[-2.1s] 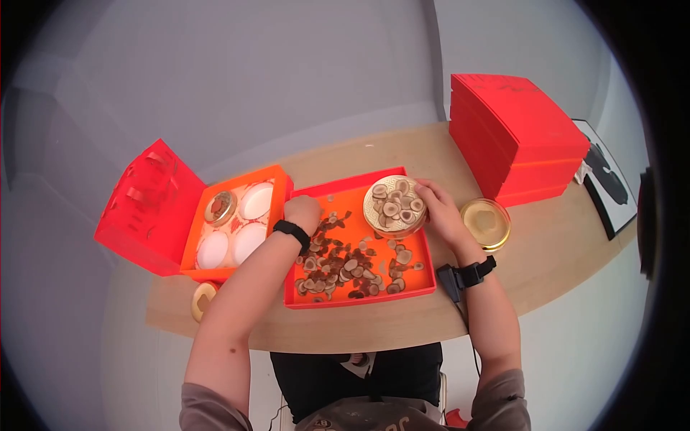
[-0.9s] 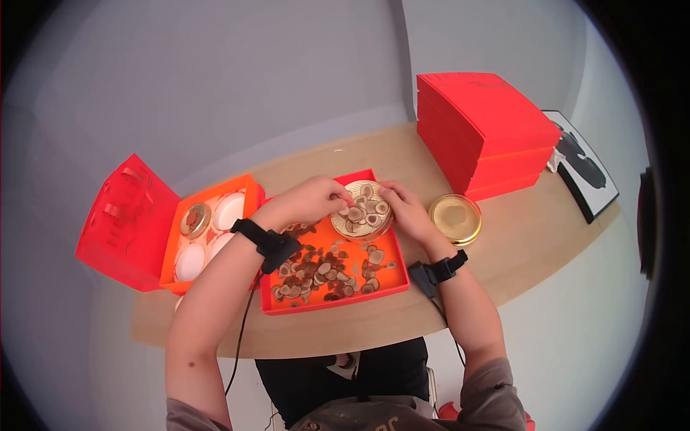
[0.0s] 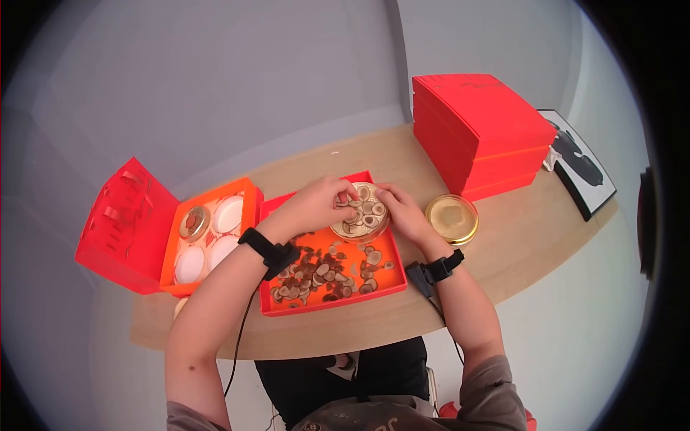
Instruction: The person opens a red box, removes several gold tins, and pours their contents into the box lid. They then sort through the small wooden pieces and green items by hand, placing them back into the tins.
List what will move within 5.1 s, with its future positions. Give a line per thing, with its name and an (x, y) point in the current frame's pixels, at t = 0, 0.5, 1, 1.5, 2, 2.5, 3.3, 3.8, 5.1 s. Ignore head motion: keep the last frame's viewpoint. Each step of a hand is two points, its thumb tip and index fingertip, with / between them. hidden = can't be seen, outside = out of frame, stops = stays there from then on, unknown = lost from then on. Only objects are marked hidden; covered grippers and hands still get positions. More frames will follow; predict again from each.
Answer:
left hand: (349, 210)/(352, 199) (347, 209)/(349, 199) (287, 215)/(290, 211) (297, 232)/(297, 222) (285, 226)/(284, 221) (280, 228)/(282, 224) (270, 244)/(269, 240) (281, 242)/(276, 235) (276, 248)/(276, 248)

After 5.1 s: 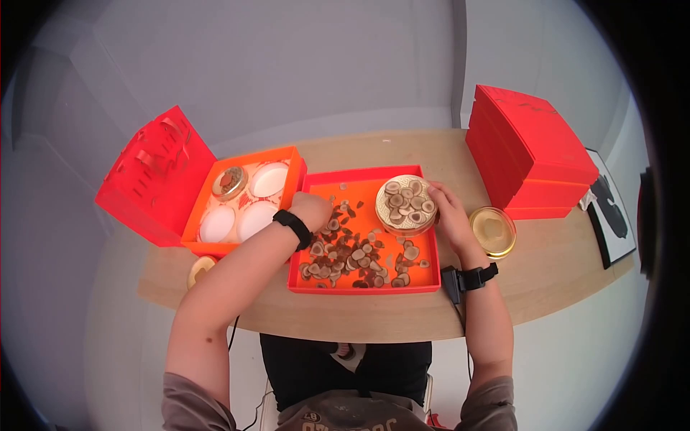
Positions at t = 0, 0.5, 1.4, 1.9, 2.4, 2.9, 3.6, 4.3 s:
small round wooden slice: hidden hidden (351, 194) (412, 192) hidden hidden hidden hidden
small round wooden slice: hidden hidden hidden hidden hidden hidden (376, 196) (391, 202)
left hand: (314, 223)/(313, 224) (321, 216)/(323, 210) (353, 199)/(346, 198) (412, 195)/(411, 188) (350, 178)/(348, 174) (329, 202)/(320, 198) (372, 193)/(360, 195) (381, 207)/(392, 199)

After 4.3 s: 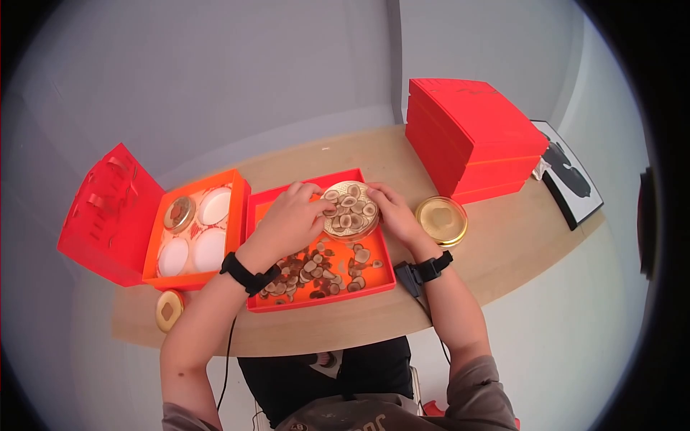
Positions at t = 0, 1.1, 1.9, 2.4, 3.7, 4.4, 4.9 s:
open round gold tin of wooden slices: (349, 210) (347, 209) (347, 217) (346, 219) (345, 220) (343, 213) (277, 211)
left hand: (321, 217)/(331, 207) (322, 202)/(311, 190) (339, 216)/(328, 202) (339, 218)/(329, 204) (336, 222)/(327, 205) (306, 205)/(331, 199) (237, 211)/(266, 196)
right hand: (369, 189)/(360, 188) (371, 187)/(359, 188) (361, 198)/(357, 195) (359, 199)/(357, 195) (359, 200)/(356, 194) (366, 190)/(356, 191) (343, 191)/(336, 200)

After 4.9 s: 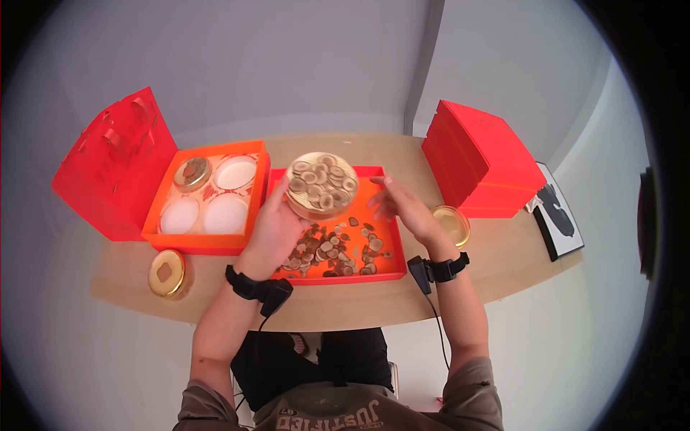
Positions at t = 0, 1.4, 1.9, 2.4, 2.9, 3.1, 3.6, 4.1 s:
open round gold tin of wooden slices: (321, 185) (286, 190) (289, 193) (290, 193) (291, 194) (291, 195) (288, 193) (285, 192)
left hand: (285, 176)/(312, 170) (251, 188)/(276, 180) (254, 190)/(281, 182) (256, 190)/(282, 183) unknown
right hand: (385, 181)/(370, 188) (359, 238)/(356, 234) (359, 256)/(354, 241) (362, 253)/(361, 244) (363, 237)/(362, 234) (358, 252)/(357, 244) (363, 245)/(360, 242) (355, 251)/(352, 243)

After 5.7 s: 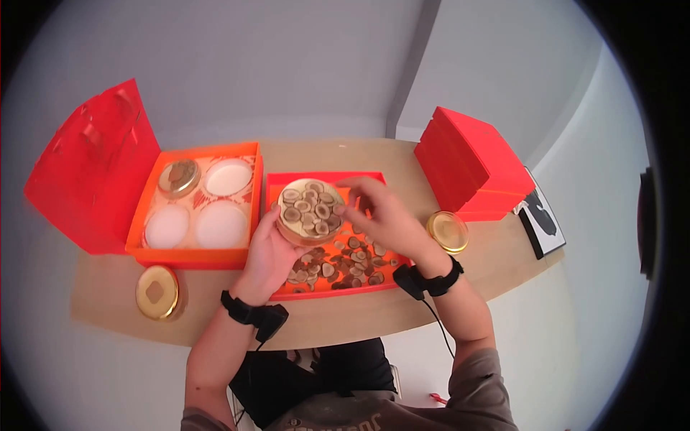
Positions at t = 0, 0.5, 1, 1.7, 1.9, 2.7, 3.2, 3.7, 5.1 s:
open round gold tin of wooden slices: (310, 211) (297, 206) (296, 206) (305, 211) (300, 209) (300, 209) (299, 209) hidden (315, 217)
small round wooden slice: (340, 209) (324, 201) (324, 200) hidden hidden hidden hidden hidden hidden
small round wooden slice: hidden hidden (336, 258) (333, 209) (328, 204) (328, 205) (328, 205) hidden hidden
left hand: (276, 205)/(302, 197) (262, 203)/(284, 192) (261, 203)/(284, 193) (272, 205)/(296, 194) (266, 205)/(291, 193) unknown
right hand: (339, 215)/(340, 193) (339, 274)/(329, 261) (343, 261)/(337, 254) (341, 213)/(339, 190) (362, 216)/(359, 199) (371, 267)/(367, 253) (367, 258)/(366, 247) (362, 250)/(360, 237) (323, 217)/(328, 211)

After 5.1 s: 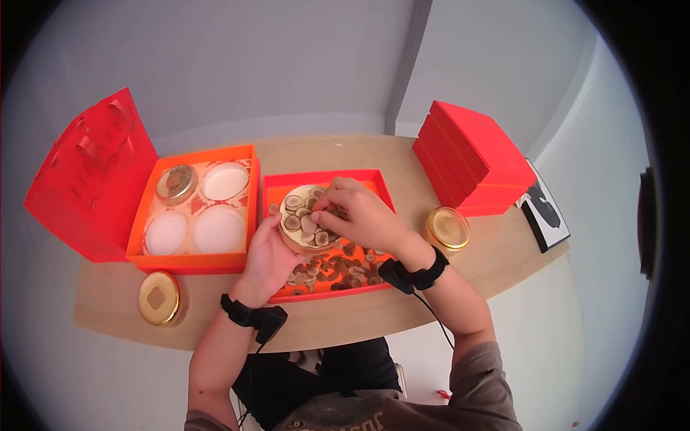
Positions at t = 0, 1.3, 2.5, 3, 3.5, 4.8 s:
right hand: (318, 218)/(323, 211) (366, 213)/(364, 198) (372, 248)/(374, 241) (368, 264)/(366, 258) (365, 267)/(363, 260) (357, 269)/(355, 263)

